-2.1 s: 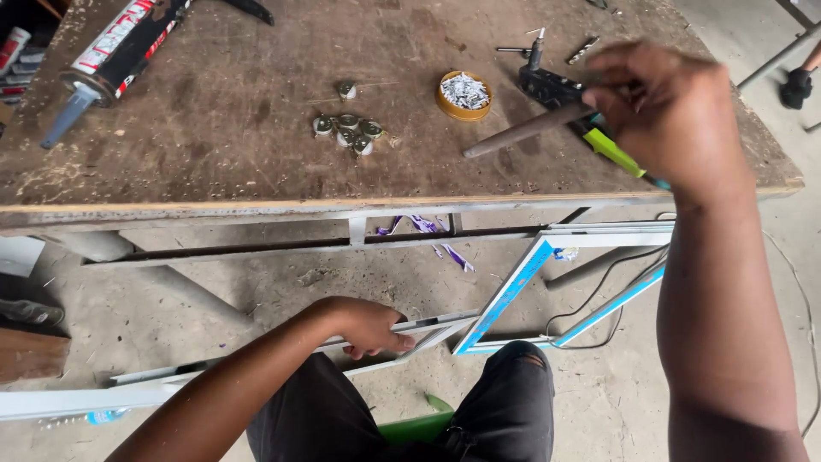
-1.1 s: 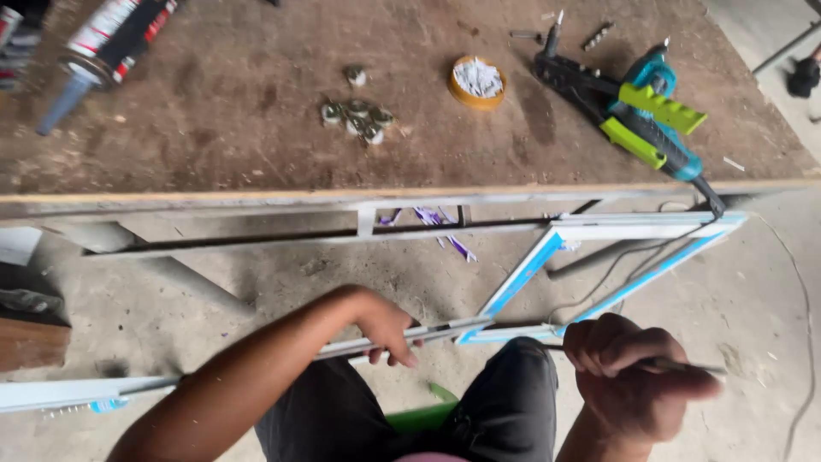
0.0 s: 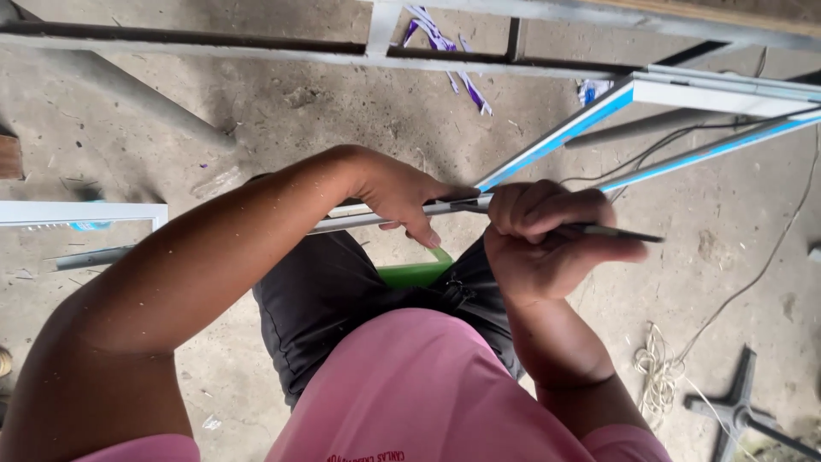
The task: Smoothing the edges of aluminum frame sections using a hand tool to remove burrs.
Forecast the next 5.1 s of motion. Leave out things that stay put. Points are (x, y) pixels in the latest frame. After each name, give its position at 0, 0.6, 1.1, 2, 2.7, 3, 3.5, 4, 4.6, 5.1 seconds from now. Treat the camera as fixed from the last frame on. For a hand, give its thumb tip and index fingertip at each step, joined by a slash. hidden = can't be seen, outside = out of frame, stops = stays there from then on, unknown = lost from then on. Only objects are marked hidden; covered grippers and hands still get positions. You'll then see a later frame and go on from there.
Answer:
metal hand file: (564, 227) (572, 180) (549, 213) (563, 207) (569, 186) (587, 197) (581, 210) (571, 218) (538, 209) (570, 218)
left hand: (433, 249)/(480, 195) (428, 251)/(481, 196) (437, 257)/(440, 235) (428, 244)/(473, 200) (436, 245)/(439, 227) (439, 248)/(468, 213) (437, 247)/(479, 197) (437, 250)/(481, 193) (434, 248)/(464, 206) (437, 243)/(474, 199)
right hand: (637, 254)/(536, 230) (671, 191)/(575, 179) (622, 207)/(533, 197) (652, 225)/(557, 201) (648, 189)/(565, 178) (667, 208)/(579, 187) (667, 227)/(573, 205) (647, 236)/(555, 213) (591, 222)/(524, 203) (657, 246)/(600, 195)

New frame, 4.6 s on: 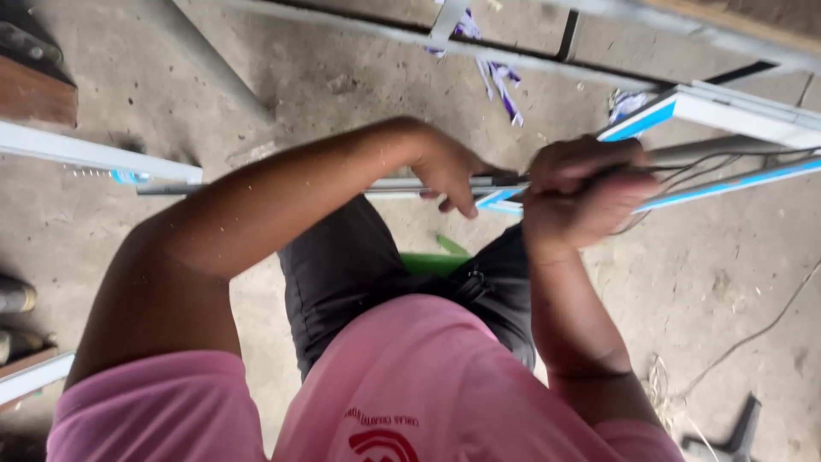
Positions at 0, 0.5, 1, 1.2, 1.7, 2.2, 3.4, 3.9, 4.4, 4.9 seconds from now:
metal hand file: (590, 177) (624, 181) (638, 174) (635, 188) (620, 191) (646, 193) (611, 178) (608, 187) (606, 183) (602, 178)
left hand: (472, 220)/(501, 189) (476, 215)/(513, 183) (472, 225)/(522, 183) (473, 229)/(518, 187) (477, 230)/(493, 199) (475, 226)/(502, 187) (481, 232)/(489, 205) (476, 229)/(506, 187) (485, 229)/(494, 195) (484, 229)/(494, 195)
right hand: (642, 188)/(575, 173) (708, 205)/(654, 164) (730, 191)/(663, 158) (721, 206)/(648, 176) (695, 213)/(642, 160) (740, 214)/(677, 161) (687, 187)/(621, 163) (685, 201)/(616, 175) (672, 194)/(616, 165) (660, 190)/(601, 163)

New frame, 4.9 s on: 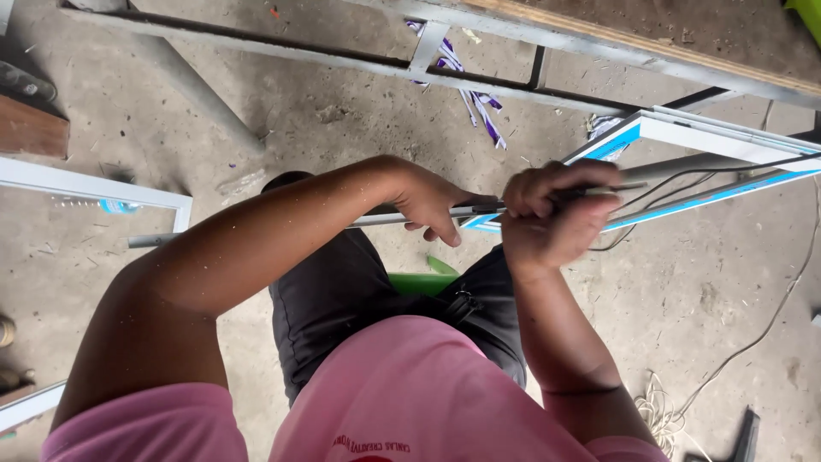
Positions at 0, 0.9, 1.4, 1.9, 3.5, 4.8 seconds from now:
metal hand file: (564, 195) (679, 233) (633, 323) (545, 300) (605, 329) (580, 274)
aluminum frame with blue film: (359, 221) (362, 266) (350, 300) (355, 297) (338, 286) (356, 268)
left hand: (462, 247)/(473, 214) (456, 285)/(491, 233) (448, 308)/(492, 276) (458, 306)/(494, 270) (450, 281)/(484, 266) (448, 262)/(475, 251)
right hand: (616, 205)/(563, 182) (809, 310)/(770, 308) (689, 375)/(731, 369) (647, 348)/(625, 359) (634, 357)/(663, 381) (653, 295)/(580, 295)

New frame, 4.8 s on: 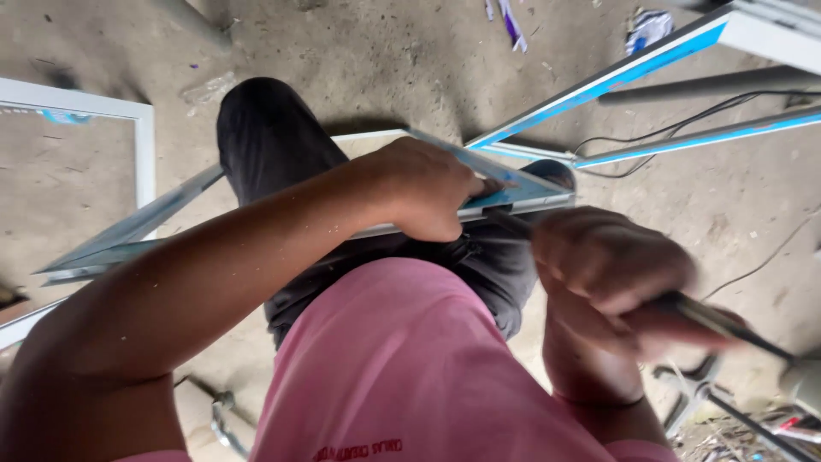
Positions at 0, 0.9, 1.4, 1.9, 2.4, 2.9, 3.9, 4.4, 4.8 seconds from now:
metal hand file: (629, 285) (644, 236) (661, 201) (670, 201) (650, 182) (653, 139) (713, 193) (693, 173) (773, 232)
aluminum frame with blue film: (327, 221) (338, 206) (344, 181) (348, 169) (344, 171) (339, 175) (340, 184) (335, 179) (329, 179)
left hand: (442, 217)/(477, 198) (445, 214)/(453, 191) (443, 193)/(472, 163) (445, 197)/(465, 170) (441, 188)/(465, 168) (438, 185)/(447, 169) (440, 195)/(499, 155) (437, 194)/(464, 159) (435, 203)/(462, 167)
right hand: (752, 350)/(621, 310) (680, 264)/(627, 215) (697, 217)/(628, 188) (702, 224)/(624, 186) (724, 213)/(637, 181) (746, 160)/(781, 103) (769, 216)/(809, 164) (755, 196)/(659, 171) (808, 239)/outside

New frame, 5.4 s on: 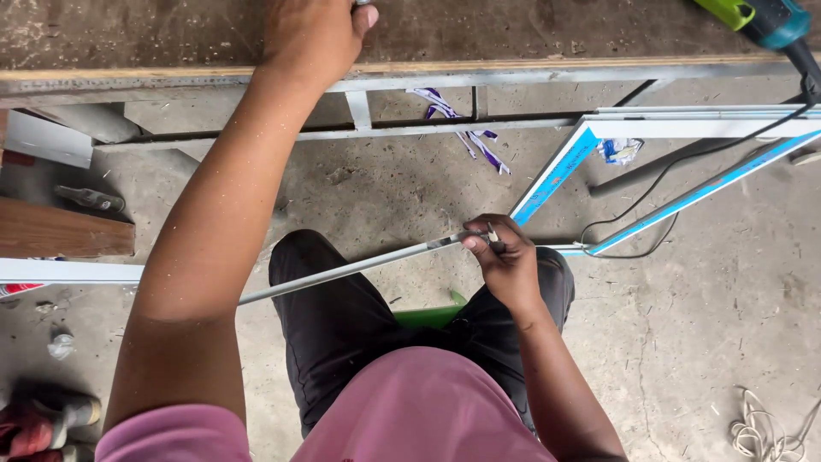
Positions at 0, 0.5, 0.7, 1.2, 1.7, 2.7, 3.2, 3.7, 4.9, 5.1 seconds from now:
metal hand file: (493, 241) (487, 241) (490, 236) (497, 242) (502, 253) (507, 254) (506, 251) (591, 284) (473, 246) (482, 245)
aluminum frame with blue film: (333, 273) (328, 277) (350, 265) (330, 274) (324, 286) (327, 289) (328, 287) (325, 289) (346, 285) (347, 280)
small metal roller: hidden (389, 61) (428, 183) (443, 240) (448, 247) (449, 248) hidden hidden hidden hidden
right hand: (467, 240)/(469, 232) (467, 234)/(464, 226) (476, 231)/(478, 208) (475, 236)/(478, 223) (480, 247)/(483, 234) (480, 251)/(486, 236) (483, 246)/(486, 235) (617, 340)/(673, 324) (498, 205)/(486, 245) (501, 216)/(495, 254)

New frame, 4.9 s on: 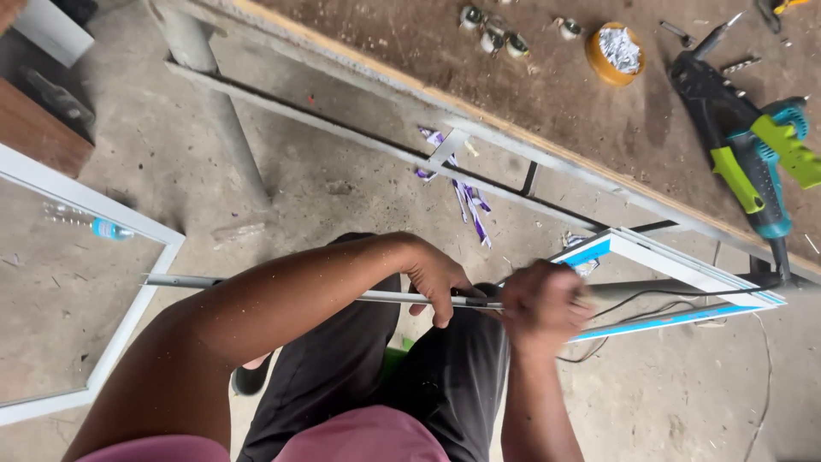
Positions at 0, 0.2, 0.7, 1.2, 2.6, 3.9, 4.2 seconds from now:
metal hand file: (539, 303) (549, 305) (560, 267) (571, 288) (550, 283) (571, 277) (597, 307)
aluminum frame with blue film: (366, 295) (368, 290) (356, 274) (380, 280) (374, 279) (382, 287) (364, 288)
left hand: (442, 324)/(464, 304) (446, 323)/(465, 305) (447, 307)/(442, 300) (457, 314)/(454, 311) (458, 309)/(450, 300) (452, 321)/(452, 310) (446, 319)/(449, 306)
right hand: (584, 275)/(547, 306) (584, 286)/(554, 317) (567, 259)/(548, 296) (556, 257)/(537, 295) (555, 258)/(546, 292) (565, 246)/(544, 286) (600, 272)/(582, 309)

